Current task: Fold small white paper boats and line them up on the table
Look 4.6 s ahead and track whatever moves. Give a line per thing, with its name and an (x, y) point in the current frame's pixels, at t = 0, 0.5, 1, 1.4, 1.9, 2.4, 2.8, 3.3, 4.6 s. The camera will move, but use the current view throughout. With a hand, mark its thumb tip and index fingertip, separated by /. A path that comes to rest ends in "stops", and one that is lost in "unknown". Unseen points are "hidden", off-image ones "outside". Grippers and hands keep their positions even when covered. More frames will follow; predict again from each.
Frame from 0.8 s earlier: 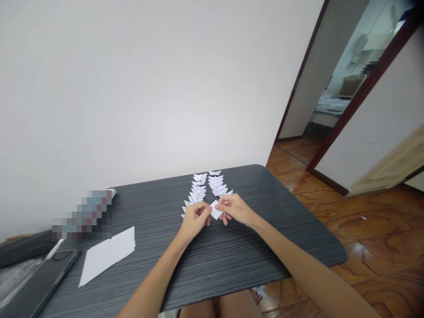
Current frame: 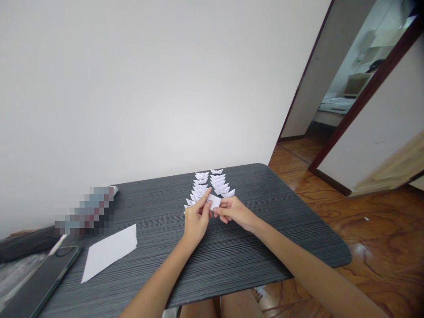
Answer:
left hand: (211, 203)/(210, 190) (211, 202)/(209, 189) (212, 202)/(213, 194) (216, 208)/(220, 204) (215, 208)/(217, 197) (215, 208)/(215, 205) (214, 208)/(215, 206) (210, 203)/(213, 204) (215, 206)/(215, 197)
right hand: (213, 211)/(215, 213) (215, 202)/(218, 215) (218, 202)/(220, 207) (222, 197)/(222, 196) (222, 202)/(219, 199) (221, 213)/(215, 200) (220, 210)/(214, 202) (221, 204)/(225, 203) (220, 203)/(218, 198)

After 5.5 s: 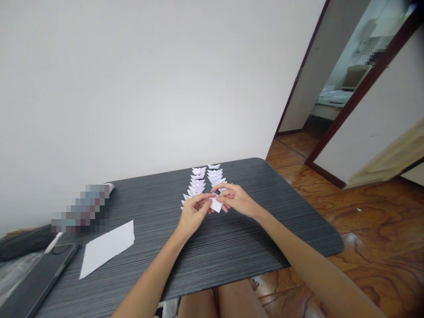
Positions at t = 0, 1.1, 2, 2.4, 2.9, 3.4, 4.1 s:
left hand: (214, 201)/(217, 196) (212, 200)/(211, 199) (212, 202)/(210, 201) (210, 199)/(211, 203) (209, 196)/(212, 205) (213, 200)/(214, 202) (210, 202)/(210, 200)
right hand: (216, 200)/(211, 193) (215, 199)/(212, 202) (212, 201)/(212, 202) (212, 203)/(211, 202) (215, 197)/(215, 200) stops

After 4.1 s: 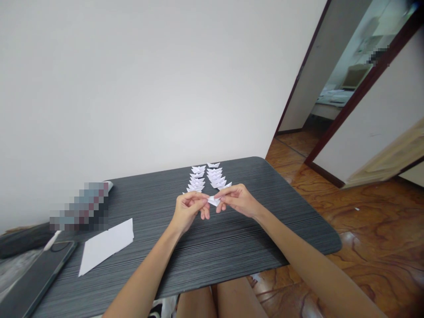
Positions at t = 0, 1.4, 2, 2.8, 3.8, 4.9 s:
left hand: (208, 201)/(209, 199) (212, 202)/(212, 202) (212, 201)/(211, 201) (211, 199)/(213, 200) (210, 201)/(218, 199) (207, 195)/(209, 199)
right hand: (220, 200)/(214, 199) (215, 199)/(211, 195) (208, 209)/(211, 206) (215, 197)/(216, 196) stops

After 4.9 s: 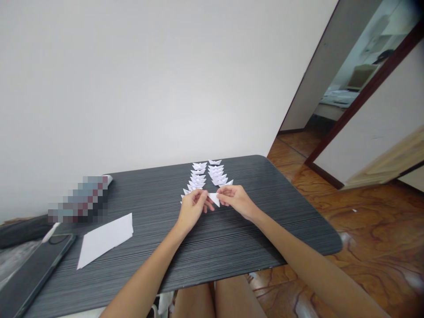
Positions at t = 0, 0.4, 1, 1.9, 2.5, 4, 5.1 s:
left hand: (209, 192)/(211, 196) (214, 195)/(212, 205) (216, 200)/(213, 205) (214, 201)/(215, 192) (216, 203)/(217, 192) (221, 205)/(218, 213) (222, 201)/(219, 211)
right hand: (216, 197)/(217, 196) (215, 198)/(217, 198) (215, 198)/(217, 197) (214, 200)/(211, 195) (214, 200)/(208, 199) (214, 199)/(215, 199) (214, 196)/(220, 201)

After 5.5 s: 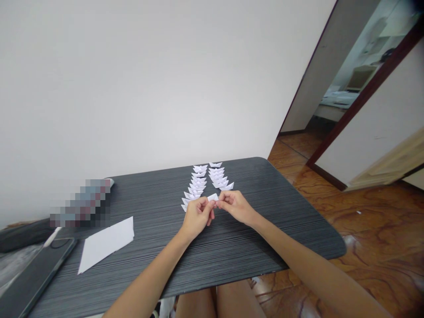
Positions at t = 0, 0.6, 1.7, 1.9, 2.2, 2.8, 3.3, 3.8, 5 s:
left hand: (216, 201)/(213, 211) (214, 203)/(215, 205) (204, 196)/(206, 198) (213, 202)/(212, 191) (213, 205)/(215, 201) (213, 206)/(218, 198) (214, 204)/(214, 197) (213, 202)/(214, 199) (215, 205)/(212, 213)
right hand: (215, 204)/(220, 206) (216, 202)/(214, 206) (222, 196)/(218, 199) (224, 197)/(219, 198) (225, 198)/(219, 198) (220, 202)/(215, 199) (219, 202)/(221, 204) (217, 203)/(214, 194) (214, 205)/(214, 206)

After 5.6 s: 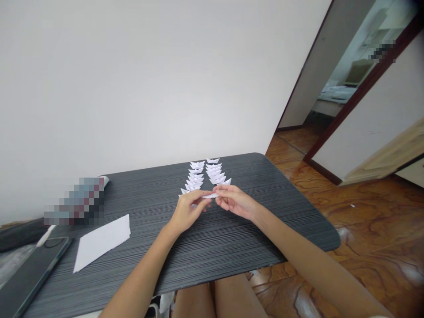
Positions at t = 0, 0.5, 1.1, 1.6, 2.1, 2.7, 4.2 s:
small white folded paper boat: (211, 196) (209, 197) (211, 198) (211, 206) (212, 195) (208, 193) (207, 195)
left hand: (210, 201)/(214, 195) (209, 200)/(212, 200) (208, 199)/(211, 204) (212, 202)/(210, 212) (205, 195)/(210, 190) (199, 194)/(202, 196) (203, 199)/(207, 196)
right hand: (215, 191)/(214, 192) (212, 199)/(210, 199) (213, 197)/(212, 201) (213, 202)/(210, 206) (217, 192)/(214, 190) (217, 194)/(215, 198) (214, 195)/(215, 199)

